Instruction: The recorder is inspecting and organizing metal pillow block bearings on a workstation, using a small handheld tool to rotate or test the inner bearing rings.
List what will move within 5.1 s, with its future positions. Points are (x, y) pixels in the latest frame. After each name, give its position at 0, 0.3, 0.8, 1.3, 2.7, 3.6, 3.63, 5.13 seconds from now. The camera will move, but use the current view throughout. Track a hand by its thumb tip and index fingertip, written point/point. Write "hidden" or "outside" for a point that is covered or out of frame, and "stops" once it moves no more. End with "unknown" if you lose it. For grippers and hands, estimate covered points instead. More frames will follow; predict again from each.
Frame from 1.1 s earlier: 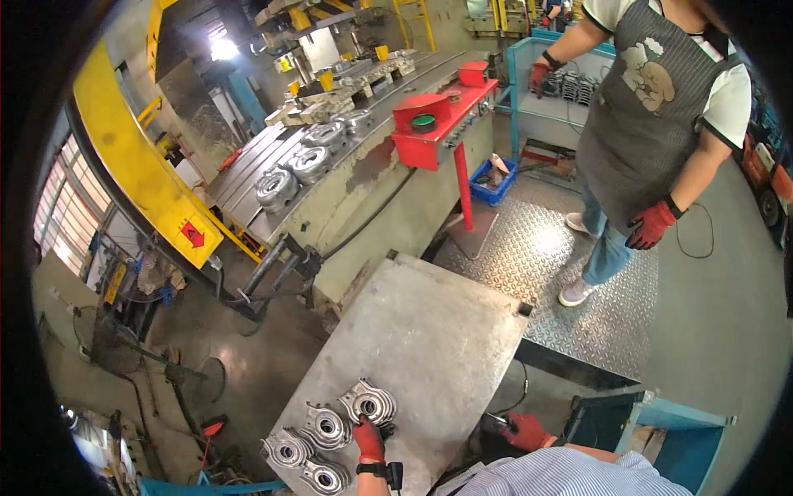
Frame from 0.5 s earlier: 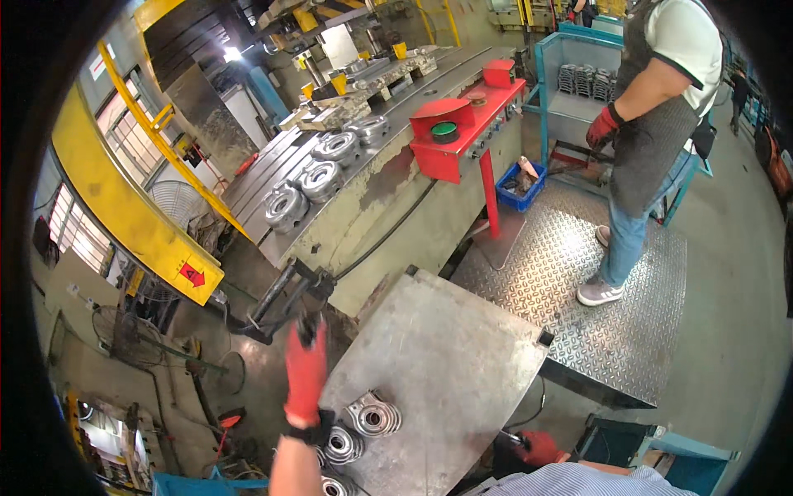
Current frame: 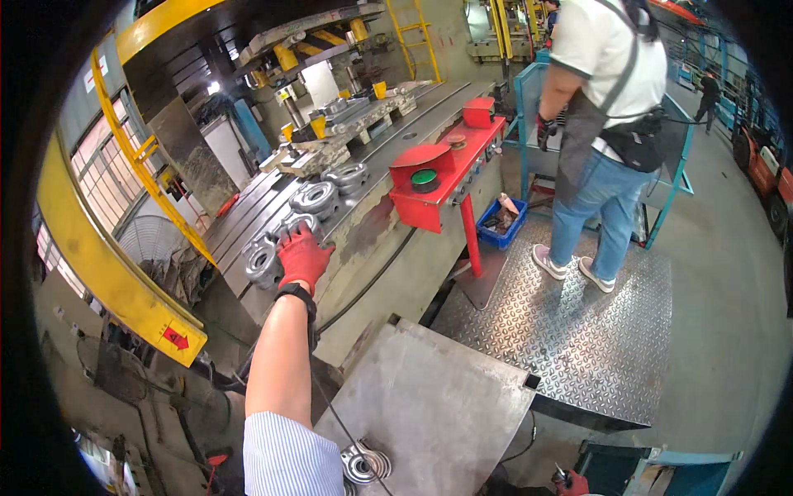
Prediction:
small handheld rotary tool: (563, 476) (560, 481) (557, 476) (534, 490) outside outside outside outside
silver metal bearing housing: (297, 228) (301, 231) (350, 264) (424, 485) outside outside outside outside
left hand: (330, 247)/(300, 219) (320, 251)/(309, 230) (339, 276)/(332, 268) (403, 489)/(408, 488) outside outside outside outside
right hand: (554, 483)/(563, 468) (554, 484)/(563, 476) (548, 483)/(554, 474) outside/(530, 490) outside outside outside outside

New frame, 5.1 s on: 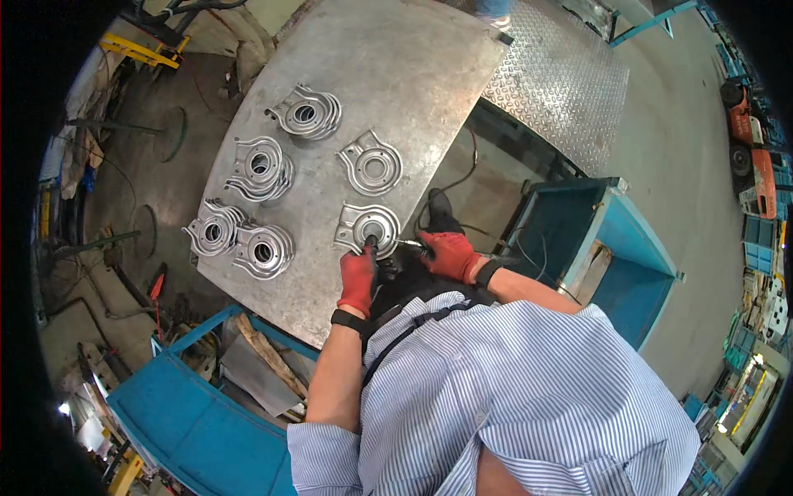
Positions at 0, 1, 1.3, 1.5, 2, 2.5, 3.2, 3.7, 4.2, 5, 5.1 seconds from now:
small handheld rotary tool: (420, 247) (423, 247) (420, 240) (434, 233) (446, 223) (464, 204) (445, 209) stops
silver metal bearing housing: (370, 231) (373, 230) (378, 225) (360, 232) (254, 252) stops
silver metal bearing housing: (373, 166) (373, 166) (373, 166) (373, 166) (373, 166) (373, 166) (399, 180) (395, 183) stops
left hand: (369, 241)/(371, 252) (371, 243)/(372, 249) (373, 241)/(372, 251) (350, 251)/(355, 259) (246, 267)/(254, 277) (351, 181)/(331, 186) (388, 198)/(369, 205) (383, 197)/(374, 196) stops
right hand: (421, 257)/(421, 236) (422, 259)/(422, 237) (422, 255)/(423, 233) (429, 248)/(430, 226) (444, 237)/(447, 216) (461, 215)/(467, 193) (444, 219)/(446, 203) (435, 210)/(442, 203) (437, 217)/(440, 198) stops

